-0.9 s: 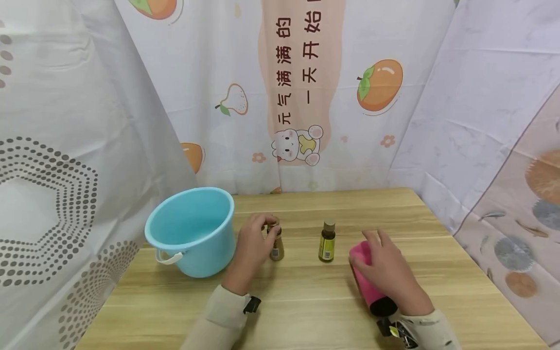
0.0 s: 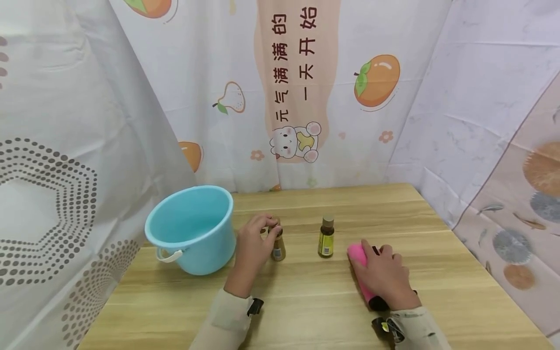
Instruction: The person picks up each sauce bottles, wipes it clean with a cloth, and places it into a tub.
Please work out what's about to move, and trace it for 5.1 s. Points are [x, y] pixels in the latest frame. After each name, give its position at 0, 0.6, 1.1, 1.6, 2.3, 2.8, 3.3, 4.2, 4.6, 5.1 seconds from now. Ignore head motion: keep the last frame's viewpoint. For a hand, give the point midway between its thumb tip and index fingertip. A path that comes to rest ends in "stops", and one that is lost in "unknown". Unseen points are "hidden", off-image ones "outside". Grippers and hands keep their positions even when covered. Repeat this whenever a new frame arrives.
small brown sauce bottle: [278, 246] [278, 252] [279, 253] stops
folded pink cloth: [366, 276] [365, 276] [362, 270] [364, 268] [312, 249] [297, 257] [297, 262] [301, 271] [303, 276] [304, 281]
left hand: [276, 228] [276, 234] [277, 236] stops
right hand: [358, 249] [358, 250] [352, 260] [355, 248] [306, 229] [291, 237] [292, 239] [291, 249] [292, 255] [293, 260]

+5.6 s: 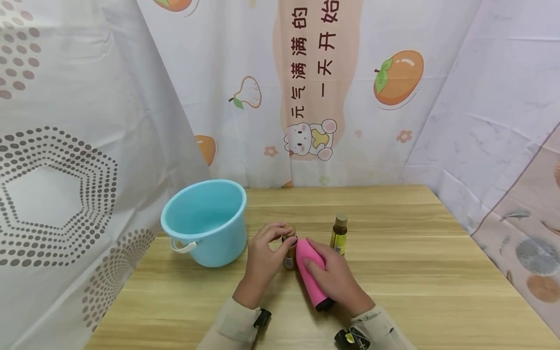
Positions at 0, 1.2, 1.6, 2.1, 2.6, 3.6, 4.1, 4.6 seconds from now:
folded pink cloth: [312, 273] [312, 261] [311, 263] [312, 268] [312, 272] [313, 258] [312, 259] [312, 264]

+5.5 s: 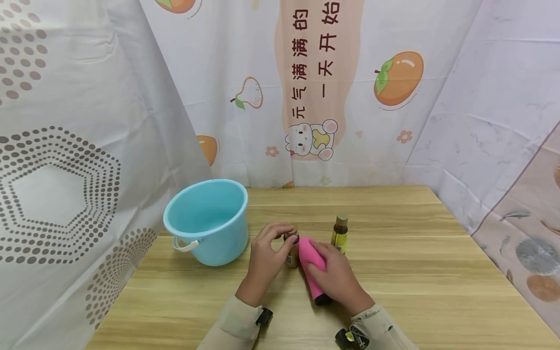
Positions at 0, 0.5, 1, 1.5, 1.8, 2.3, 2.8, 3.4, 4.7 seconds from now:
folded pink cloth: [313, 270] [313, 258] [312, 258] [313, 264] [312, 270] [312, 272] [312, 266] [312, 258] [312, 272]

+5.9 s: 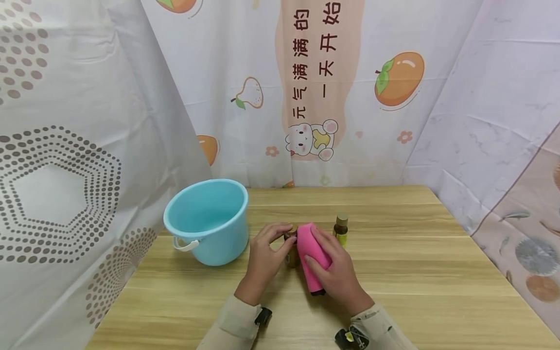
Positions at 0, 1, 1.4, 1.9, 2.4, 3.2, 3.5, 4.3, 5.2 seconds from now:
folded pink cloth: [312, 258] [313, 268] [313, 271] [313, 272] [313, 263] [312, 262] [312, 270] [313, 269] [313, 259]

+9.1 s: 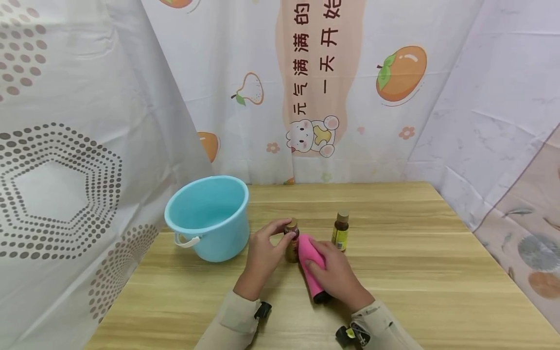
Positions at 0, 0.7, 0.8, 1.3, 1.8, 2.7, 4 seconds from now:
folded pink cloth: [312, 267] [313, 256] [313, 256] [311, 262] [312, 269] [313, 262] [313, 268]

